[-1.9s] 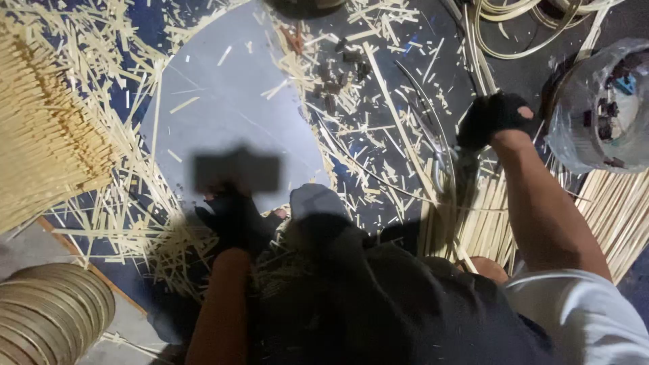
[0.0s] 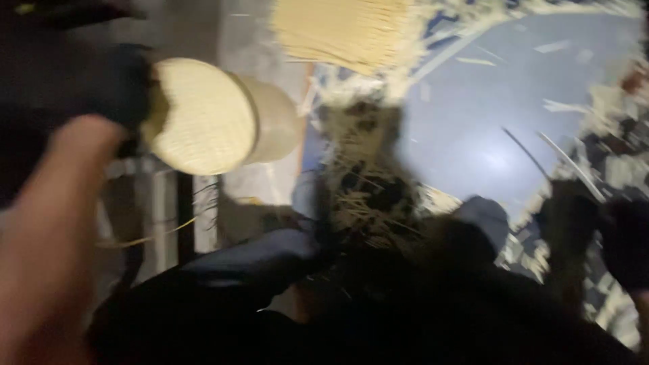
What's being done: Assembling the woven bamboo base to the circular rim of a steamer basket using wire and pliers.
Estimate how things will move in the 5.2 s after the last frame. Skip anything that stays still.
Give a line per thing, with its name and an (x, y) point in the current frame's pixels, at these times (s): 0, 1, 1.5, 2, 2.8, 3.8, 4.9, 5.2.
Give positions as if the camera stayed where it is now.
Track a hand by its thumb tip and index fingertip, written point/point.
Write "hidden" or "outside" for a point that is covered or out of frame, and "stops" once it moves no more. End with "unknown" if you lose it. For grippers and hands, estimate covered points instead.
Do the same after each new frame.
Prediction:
round woven bamboo tray: (200, 116) (461, 159) (463, 151) (461, 156) (460, 154) (476, 150) (476, 162) (470, 153)
long thin bamboo strip: hidden (639, 154) (591, 150) (558, 185) (531, 188) outside (567, 158) (636, 180)
left hand: (197, 83)/(200, 76) (453, 112)/(452, 113) (457, 111)/(455, 108) (452, 114)/(452, 110) (454, 111)/(455, 106) (455, 113)/(447, 103) (458, 124)/(447, 115) (459, 113)/(462, 106)

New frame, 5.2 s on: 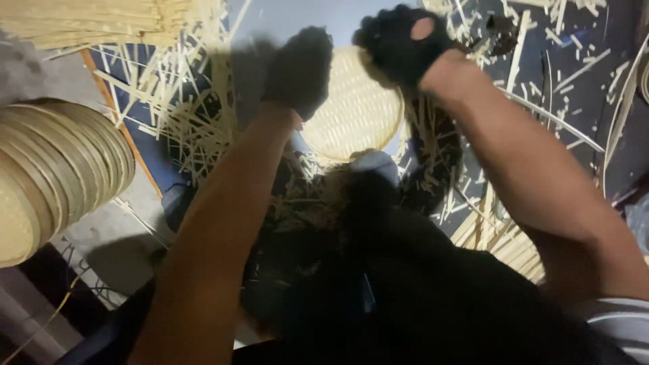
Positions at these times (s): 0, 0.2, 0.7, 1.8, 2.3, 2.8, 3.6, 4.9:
long thin bamboo strip: (497, 89) (405, 85) (383, 63) (411, 89) (411, 80) (401, 105) (380, 66) (367, 50)
left hand: (323, 58)/(323, 49) (324, 59)/(324, 53) (332, 61)/(319, 54) (325, 78)/(310, 85) (339, 53)/(331, 49) (321, 63)/(314, 56) (330, 53)/(329, 45) (335, 53)/(335, 49)
right hand: (367, 59)/(375, 63) (396, 74)/(403, 87) (360, 57)/(367, 63) (356, 50)/(354, 41) (391, 67)/(398, 74) (410, 31)/(399, 27) (379, 71)/(395, 79) (380, 60)/(382, 70)

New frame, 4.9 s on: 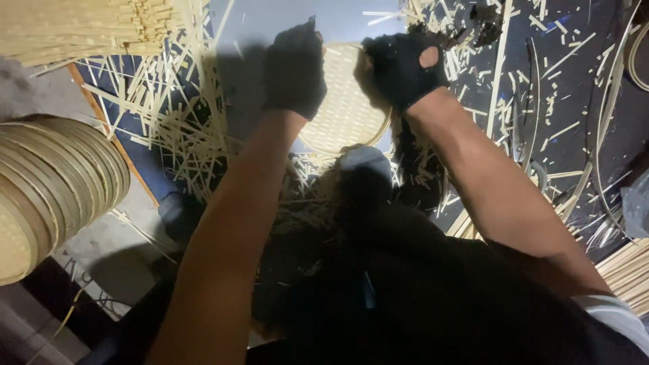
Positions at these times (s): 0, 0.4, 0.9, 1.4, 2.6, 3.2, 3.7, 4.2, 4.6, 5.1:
round woven bamboo tray: (342, 99) (341, 98) (341, 95) (343, 93) (360, 99) (381, 93) (365, 96) (354, 95) (355, 83) (354, 109)
small black binder clip: hidden hidden hidden hidden (376, 48) hidden hidden (363, 139) (327, 139) hidden
left hand: (318, 50)/(317, 45) (323, 45)/(325, 46) (328, 45)/(324, 53) (323, 48)/(327, 46) (322, 114)/(305, 73) (327, 84)/(327, 68) (330, 87)/(331, 86) (315, 91)/(328, 68) (314, 78)/(320, 61) (338, 94)/(338, 91)
right hand: (363, 54)/(366, 64) (365, 57)/(363, 52) (358, 43)/(363, 66) (350, 46)/(352, 42) (394, 115)/(404, 74) (361, 58)/(380, 71) (358, 53)/(362, 57) (383, 51)/(374, 32) (389, 48)/(380, 59) (368, 78)/(366, 82)

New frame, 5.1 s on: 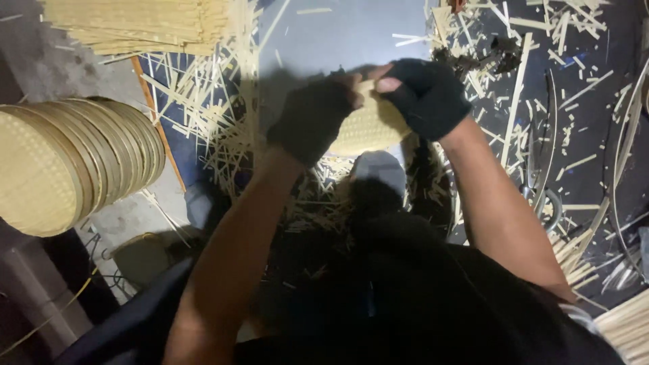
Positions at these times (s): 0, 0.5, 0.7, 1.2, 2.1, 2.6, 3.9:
round woven bamboo tray: (367, 116) (373, 119) (379, 117) (384, 109) (393, 131) outside outside
small black binder clip: hidden hidden hidden (365, 94) (556, 28) outside hidden
left hand: (353, 99)/(354, 97) (365, 99)/(370, 88) (361, 102)/(358, 89) (349, 94)/(354, 89) (370, 130)/(393, 112) (345, 172)/(318, 127) (344, 173)/(316, 123)
right hand: (380, 84)/(379, 91) (387, 88)/(385, 85) (403, 91)/(401, 83) (412, 93)/(407, 86) (411, 127)/(411, 111) (648, 7)/(628, 17) outside/(631, 28)

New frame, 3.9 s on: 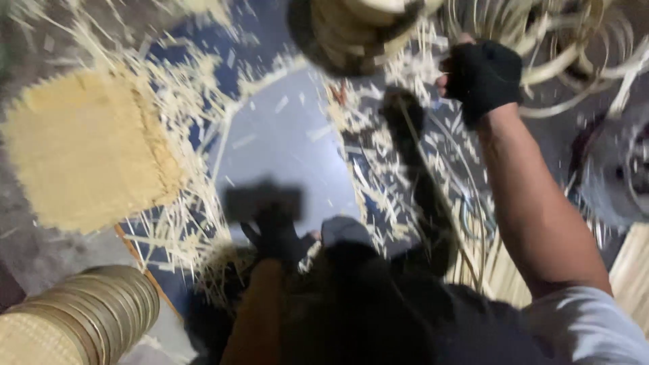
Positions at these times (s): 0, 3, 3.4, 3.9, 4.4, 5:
round woven bamboo tray: (30, 345) outside (233, 224) (266, 201) stops
long thin bamboo strip: (438, 177) hidden (452, 215) (511, 118) (527, 135) (537, 151)
left hand: (318, 239)/(279, 207) (3, 335)/outside (187, 213)/(186, 201) (227, 197)/(227, 187) (231, 191)/(230, 184) (238, 187)/(236, 186)

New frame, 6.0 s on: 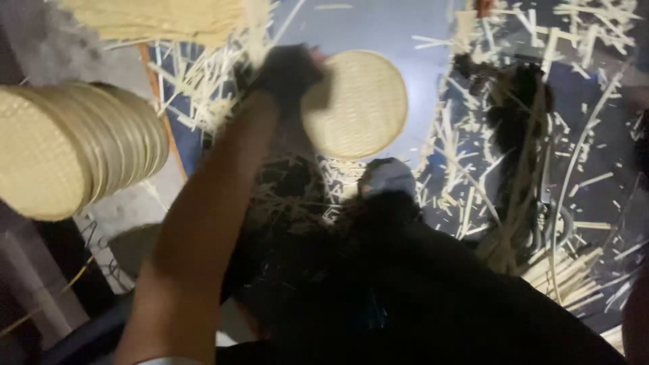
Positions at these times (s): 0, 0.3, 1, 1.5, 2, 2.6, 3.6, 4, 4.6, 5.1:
long thin bamboo strip: (560, 120) (483, 64) (485, 43) (421, 95) (429, 120) (413, 108) (484, 56) (493, 51) (456, 79) (428, 80)
left hand: (309, 72)/(314, 66) (301, 71)/(310, 68) (331, 74)/(323, 66) (330, 68)/(323, 64) (330, 71)/(325, 68) (326, 65)/(324, 64) (326, 75)/(311, 62) (334, 59)/(329, 53) (326, 70)/(322, 65) (332, 85)/(317, 70)

